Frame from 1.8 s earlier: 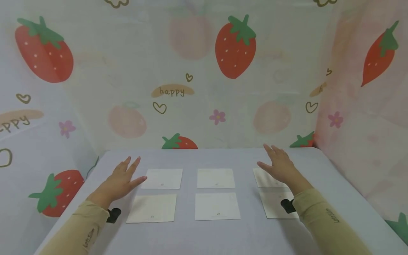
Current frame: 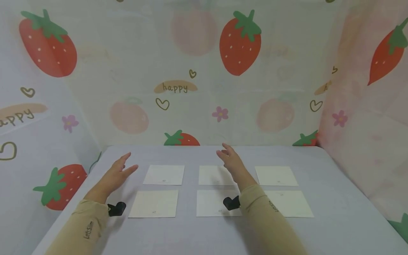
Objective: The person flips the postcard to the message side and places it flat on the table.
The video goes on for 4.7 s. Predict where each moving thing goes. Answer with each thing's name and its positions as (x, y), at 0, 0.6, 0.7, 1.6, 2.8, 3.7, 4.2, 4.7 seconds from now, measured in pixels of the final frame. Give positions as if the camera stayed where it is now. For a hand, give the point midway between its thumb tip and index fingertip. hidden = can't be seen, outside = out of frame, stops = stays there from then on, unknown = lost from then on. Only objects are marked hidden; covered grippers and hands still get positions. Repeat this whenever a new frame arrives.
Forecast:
left hand: (137, 157) (138, 158) (139, 158) (144, 162) (146, 165) (146, 166) (147, 170) (148, 172)
right hand: (216, 146) (200, 157) (197, 157) (186, 164) (184, 165) (184, 166) (184, 169) (183, 170)

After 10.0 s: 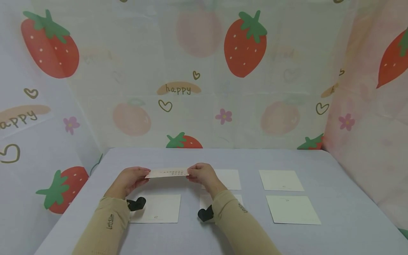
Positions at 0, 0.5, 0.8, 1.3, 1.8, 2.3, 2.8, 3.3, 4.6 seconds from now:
left hand: (151, 169) (151, 170) (151, 169) (152, 170) (149, 171) (148, 172) (146, 174) (147, 176) (144, 174)
right hand: (187, 168) (186, 169) (187, 170) (187, 169) (185, 172) (184, 173) (183, 174) stops

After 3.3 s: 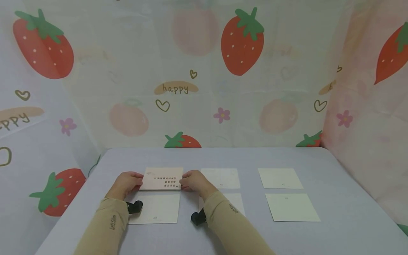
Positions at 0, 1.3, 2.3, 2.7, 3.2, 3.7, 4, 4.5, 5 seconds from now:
left hand: (145, 177) (142, 175) (147, 170) (153, 168) (161, 167) (170, 168) (174, 169) (183, 169) (189, 170)
right hand: (180, 176) (180, 176) (184, 170) (192, 166) (203, 162) (219, 162) (226, 163) (233, 167) (236, 170)

